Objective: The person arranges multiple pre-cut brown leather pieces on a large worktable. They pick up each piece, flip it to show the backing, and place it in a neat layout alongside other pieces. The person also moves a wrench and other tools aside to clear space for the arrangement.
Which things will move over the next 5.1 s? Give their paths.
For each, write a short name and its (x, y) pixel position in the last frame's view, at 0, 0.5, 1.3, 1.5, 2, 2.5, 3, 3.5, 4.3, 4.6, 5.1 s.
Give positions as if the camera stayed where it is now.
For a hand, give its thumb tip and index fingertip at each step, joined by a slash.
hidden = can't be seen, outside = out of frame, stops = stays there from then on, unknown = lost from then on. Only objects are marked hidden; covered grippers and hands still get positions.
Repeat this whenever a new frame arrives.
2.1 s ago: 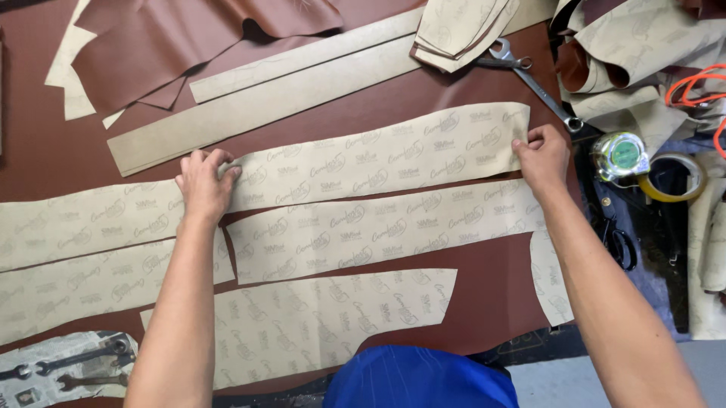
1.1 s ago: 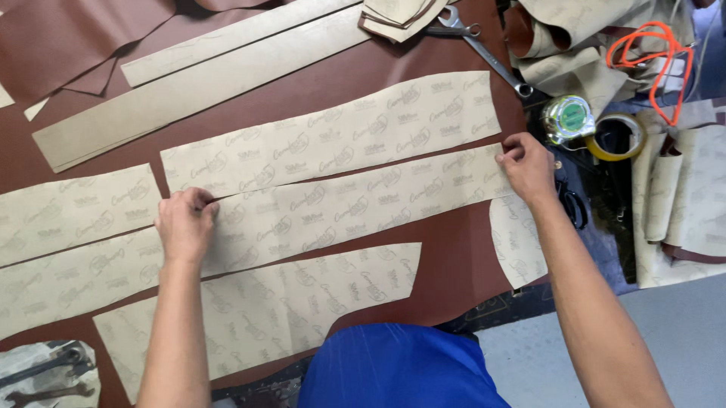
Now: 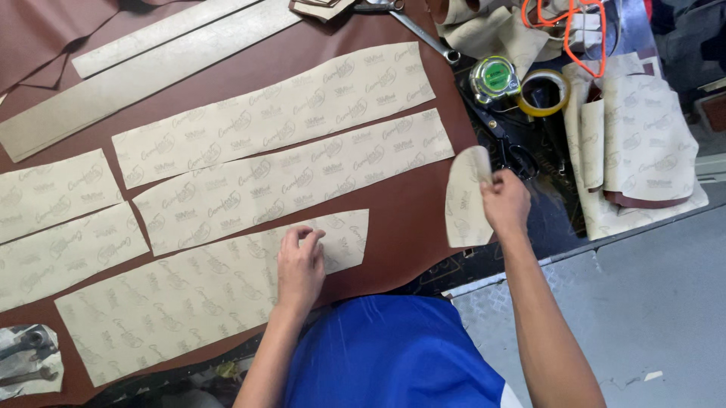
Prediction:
small oval leather piece, beige backing up: (468, 198) (431, 229) (431, 237) (432, 236) (431, 238) (422, 246) (414, 244) (414, 244) (417, 241) (426, 238) (428, 236)
wide notched leather panel, beige backing up: (210, 291) (210, 291) (210, 291) (210, 291) (210, 291) (210, 291) (235, 273) (220, 283) stops
left hand: (319, 249)/(321, 234) (409, 265)/(396, 230) (401, 276)/(386, 244) (402, 279)/(387, 248) (398, 280)/(387, 255) (312, 294)/(295, 282) (195, 332)/(164, 328) (242, 302)/(221, 284) (384, 273)/(371, 243) (415, 275)/(386, 238) (422, 274)/(390, 235)
right hand: (482, 186)/(490, 182) (460, 236)/(469, 229) (471, 227)/(478, 215) (470, 226)/(478, 211) (467, 226)/(474, 208) (432, 217)/(433, 201) (371, 220)/(371, 209) (379, 212)/(381, 196) (456, 219)/(459, 202) (464, 223)/(456, 196) (469, 227)/(457, 202)

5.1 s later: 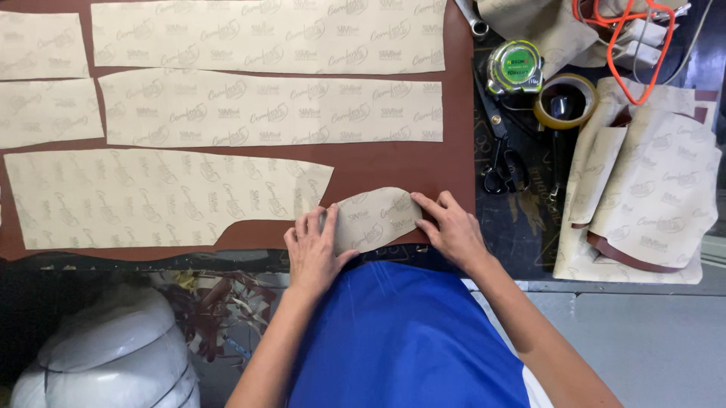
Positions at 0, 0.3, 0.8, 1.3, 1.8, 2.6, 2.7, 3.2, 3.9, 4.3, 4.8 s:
left hand: (356, 255)/(333, 204) (357, 258)/(334, 205) (358, 255)/(341, 211) (356, 249)/(340, 208) (374, 207)/(367, 192) (324, 243)/(311, 219) (324, 242)/(310, 220) (333, 244)/(321, 222) (377, 234)/(379, 207) (332, 216)/(331, 192) (196, 134)/(176, 115)
right hand: (418, 222)/(413, 193) (417, 224)/(415, 195) (426, 226)/(427, 201) (423, 221)/(426, 203) (414, 235)/(415, 216) (403, 204)/(404, 192) (403, 202)/(405, 192) (442, 202)/(446, 189) (469, 198)/(473, 183) (423, 169)/(430, 144) (425, 122)/(440, 104)

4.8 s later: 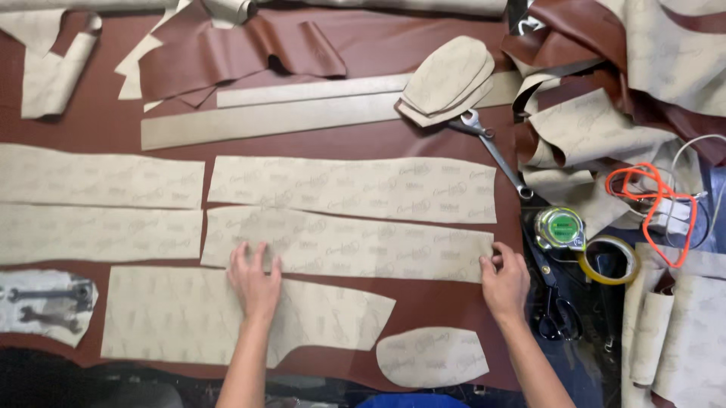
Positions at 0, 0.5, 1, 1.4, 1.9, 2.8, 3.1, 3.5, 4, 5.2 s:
small oval leather piece, beige backing up: (432, 357) (432, 357) (432, 357) (432, 357) (432, 357) (432, 357) (432, 357) (435, 332) (437, 332) (414, 315)
long tapered leather strip, beige backing up: (347, 246) (337, 226) (331, 227) stops
left hand: (278, 258)/(264, 242) (207, 237)/(184, 230) (217, 225)/(204, 211) (303, 189)/(286, 164) (326, 190)/(316, 162) (328, 188)/(316, 160) (337, 225)/(328, 197) (418, 336)/(427, 308) (421, 330)/(421, 316) (393, 321)/(393, 307)
right hand: (482, 258)/(495, 243) (475, 241)/(487, 226) (483, 254)/(489, 242) (487, 256)/(495, 243) (486, 246)/(492, 234) (493, 244)/(498, 235) (519, 305)/(527, 295) (531, 337)/(538, 325) stops

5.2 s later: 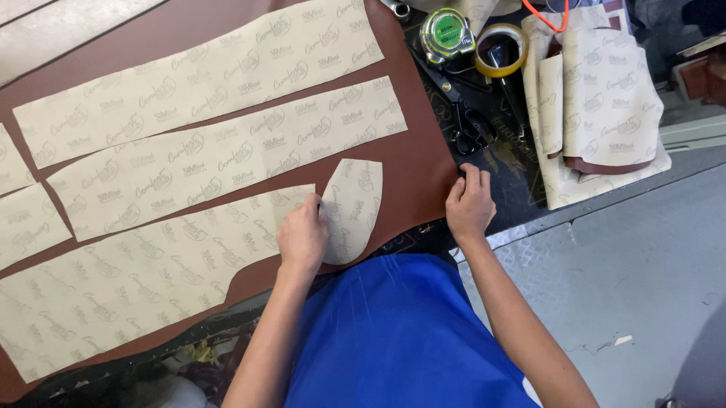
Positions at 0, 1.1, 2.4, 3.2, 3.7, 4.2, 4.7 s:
small oval leather piece, beige backing up: (352, 211) (339, 211) (315, 216) stops
wide notched leather panel, beige backing up: (145, 278) (145, 278) (149, 264) (133, 264) (133, 261) (129, 261) (151, 257)
left hand: (323, 218)/(318, 205) (281, 236)/(268, 218) (9, 352)/outside outside outside outside (6, 348)/(0, 352)
right hand: (461, 179)/(463, 167) (365, 182)/(368, 162) (280, 201)/(275, 187) (270, 193)/(274, 184) (266, 192)/(272, 182) (267, 187)/(272, 179) (280, 186)/(286, 177)

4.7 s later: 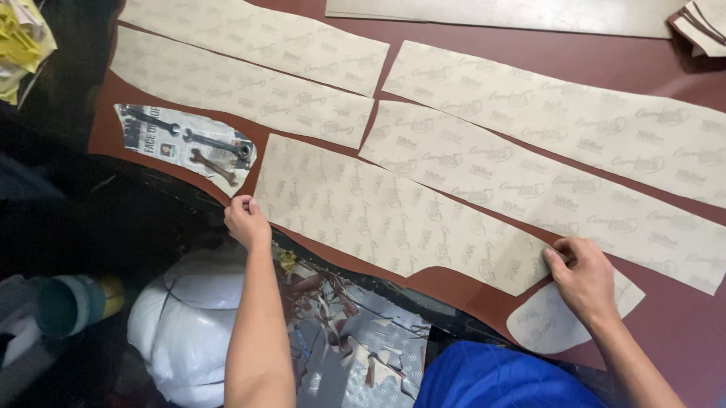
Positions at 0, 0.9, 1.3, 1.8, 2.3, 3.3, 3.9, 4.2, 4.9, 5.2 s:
small oval leather piece, beige backing up: (567, 309) (583, 312) (584, 321) (578, 317) (569, 315) stops
wide notched leather panel, beige backing up: (386, 218) (379, 235) stops
stack of oval leather pieces, beige backing up: (703, 27) (703, 27) (703, 27) (703, 27) (703, 27) outside outside outside outside outside
left hand: (253, 202)/(248, 201) (535, 331)/(549, 301) (539, 363)/(561, 317) (542, 359)/(561, 317) (543, 343)/(552, 313) outside outside outside outside (705, 153)/outside
right hand: (546, 250)/(555, 245) (646, 308)/(669, 289) (709, 347)/outside outside outside outside outside outside outside outside

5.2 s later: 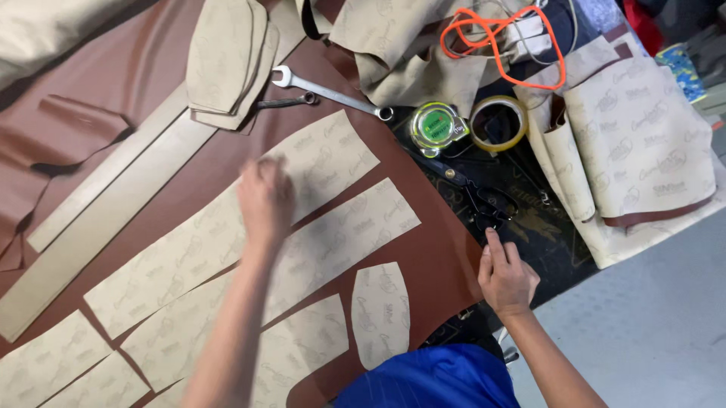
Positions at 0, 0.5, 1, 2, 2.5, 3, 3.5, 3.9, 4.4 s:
small oval leather piece, beige backing up: (380, 315) (390, 301) (397, 309) (391, 312) (394, 318) (397, 326) stops
left hand: (288, 184)/(284, 164) (384, 314)/(376, 282) (387, 344)/(366, 318) (357, 377)/(338, 359) (321, 371)/(287, 360) (275, 364)/(243, 357) (242, 329)/(205, 324) (226, 305)/(188, 295) (225, 300)/(186, 289)
right hand: (488, 248)/(488, 229) (489, 244)/(490, 226) (486, 253)/(491, 228) (414, 308)/(409, 282) (418, 307)/(414, 281) (413, 277)/(412, 250) (388, 248)/(388, 214) (387, 235)/(389, 206) (388, 233)/(388, 208)

